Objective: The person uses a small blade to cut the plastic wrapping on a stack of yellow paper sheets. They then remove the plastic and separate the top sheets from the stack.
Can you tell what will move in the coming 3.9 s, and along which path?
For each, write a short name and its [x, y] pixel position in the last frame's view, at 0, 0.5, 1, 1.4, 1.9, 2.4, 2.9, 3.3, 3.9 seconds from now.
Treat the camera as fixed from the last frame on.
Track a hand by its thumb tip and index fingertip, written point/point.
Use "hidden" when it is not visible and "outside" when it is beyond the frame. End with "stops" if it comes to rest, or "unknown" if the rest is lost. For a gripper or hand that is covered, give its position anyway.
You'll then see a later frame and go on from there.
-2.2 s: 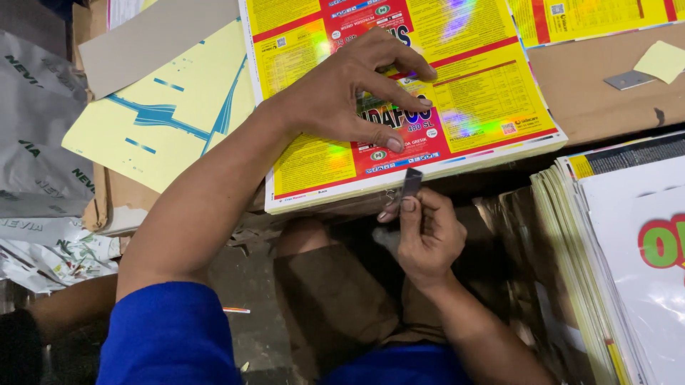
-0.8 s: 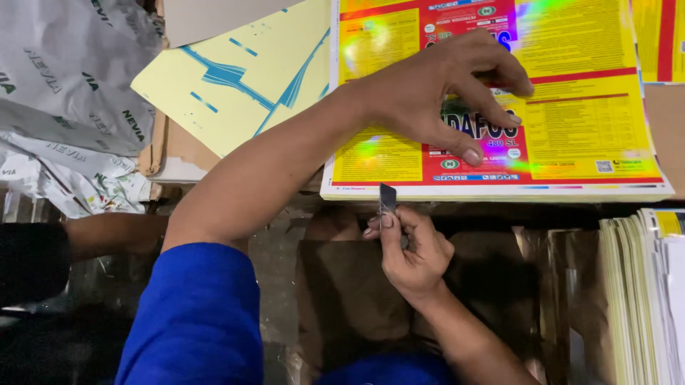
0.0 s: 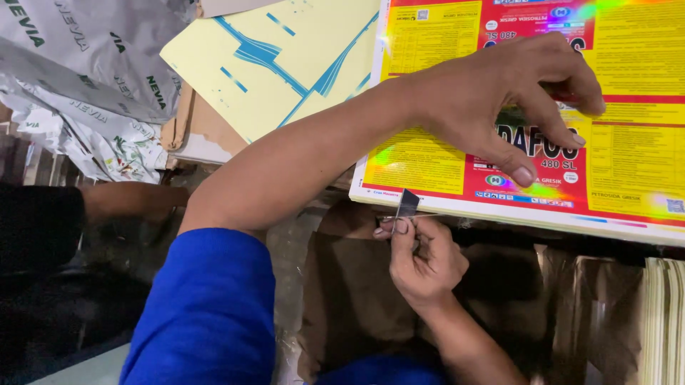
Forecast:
small dark metal cutter blade: [407, 206] [386, 207] [351, 206] [414, 208] [374, 205] [425, 212] [409, 211] [400, 212] [373, 211]
left hand: [523, 192]/[570, 149] [524, 196]/[571, 156] [528, 195]/[576, 159] [524, 194]/[570, 152] [527, 195]/[572, 159] [525, 194]/[571, 157] [525, 196]/[571, 159] [526, 198]/[572, 162] [524, 199]/[573, 166]
right hand: [403, 222]/[408, 214] [386, 218]/[392, 214] [362, 221]/[366, 218] [406, 223]/[399, 222] [371, 221]/[376, 214] [415, 229]/[422, 219] [400, 225]/[397, 218] [392, 226]/[394, 218] [377, 222]/[381, 218]

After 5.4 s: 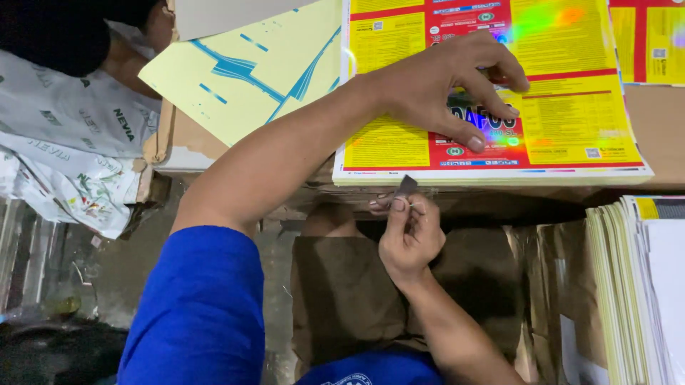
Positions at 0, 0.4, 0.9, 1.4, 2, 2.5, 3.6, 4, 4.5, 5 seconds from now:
small dark metal cutter blade: [406, 188] [403, 182] [401, 181] [373, 183] [369, 183] [342, 185] [499, 183] [486, 183] [497, 178] [477, 180]
left hand: [480, 154]/[509, 120] [478, 154]/[512, 118] [478, 156]/[510, 121] [473, 158]/[508, 122] [475, 158]/[506, 123] [470, 160]/[501, 123] [492, 158]/[537, 124] stops
right hand: [400, 198]/[405, 193] [405, 191]/[405, 191] [397, 191]/[398, 191] [380, 193]/[380, 193] [371, 191]/[374, 189] [352, 192]/[353, 190] [497, 197]/[496, 194] [488, 195]/[484, 195] [491, 195]/[489, 193] [479, 196]/[479, 193]

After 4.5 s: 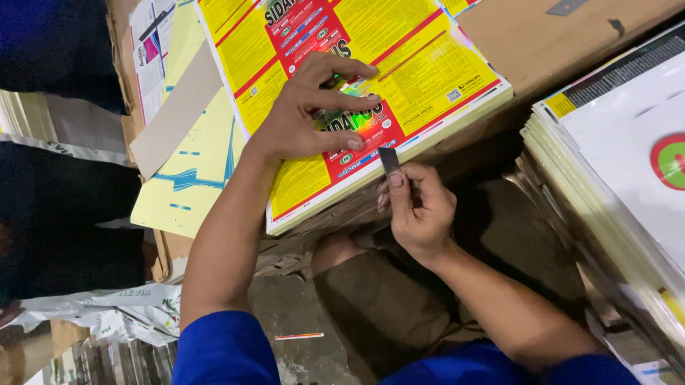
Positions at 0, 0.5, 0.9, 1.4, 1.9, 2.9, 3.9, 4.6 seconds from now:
small dark metal cutter blade: [390, 161] [377, 172] [380, 174] [383, 169] [377, 172] [365, 179] [348, 194] [444, 148]
right hand: [392, 178]/[393, 177] [386, 184]/[386, 181] [382, 187]/[383, 183] [383, 184]/[385, 180] [377, 185]/[378, 182] [367, 192]/[368, 191] [353, 201]/[354, 199] [434, 169]/[432, 167]

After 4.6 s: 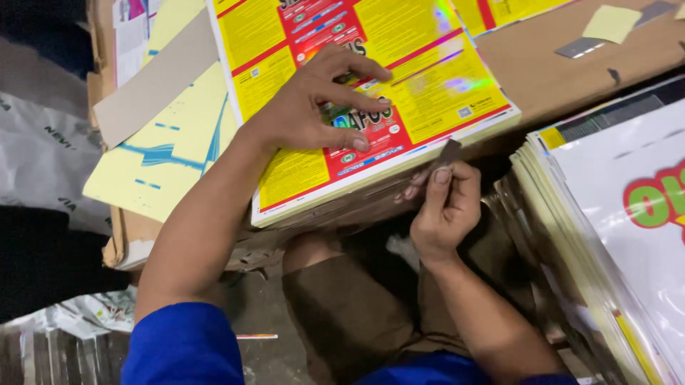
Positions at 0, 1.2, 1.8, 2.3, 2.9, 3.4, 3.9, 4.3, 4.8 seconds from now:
small dark metal cutter blade: [448, 155] [497, 112] [491, 117] [479, 125] [467, 128] [460, 133] [466, 130] [466, 129] [452, 137]
right hand: [437, 175]/[434, 173] [497, 133]/[490, 126] [490, 135]/[482, 130] [483, 139]/[475, 135] [473, 142]/[463, 141] [466, 145]/[456, 143] [464, 142]/[457, 142] [464, 141]/[462, 141] [455, 143]/[453, 145]

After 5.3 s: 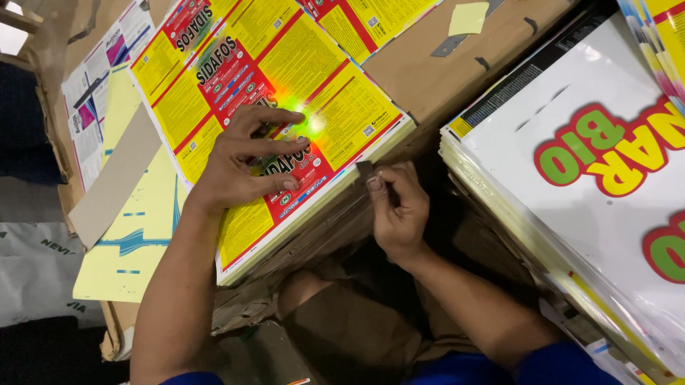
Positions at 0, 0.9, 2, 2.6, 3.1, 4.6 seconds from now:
small dark metal cutter blade: [366, 171] [361, 172] [341, 197] [375, 202] [370, 162] [364, 171]
right hand: [372, 175]/[374, 176] [367, 180]/[368, 181] [371, 200]/[369, 174] [382, 204]/[383, 190] [379, 174]/[381, 173] [369, 183]/[371, 184]

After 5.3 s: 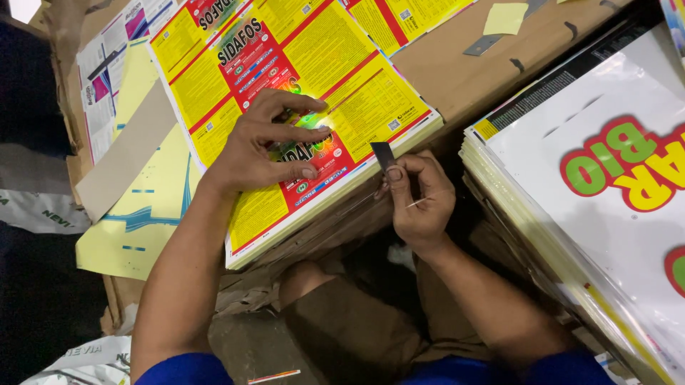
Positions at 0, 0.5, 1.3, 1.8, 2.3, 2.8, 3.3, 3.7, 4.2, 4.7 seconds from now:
small dark metal cutter blade: [383, 156] [374, 169] [370, 171] [368, 168] [355, 181] [355, 181] [365, 184] [357, 182] [357, 219] [357, 248]
right hand: [391, 170]/[391, 172] [386, 176]/[385, 177] [380, 179]/[382, 181] [375, 182]/[376, 184] [369, 187]/[371, 188] [365, 189]/[368, 189] [365, 193]/[369, 194] [362, 193]/[367, 195] [358, 219]/[362, 217] [373, 220]/[371, 221]

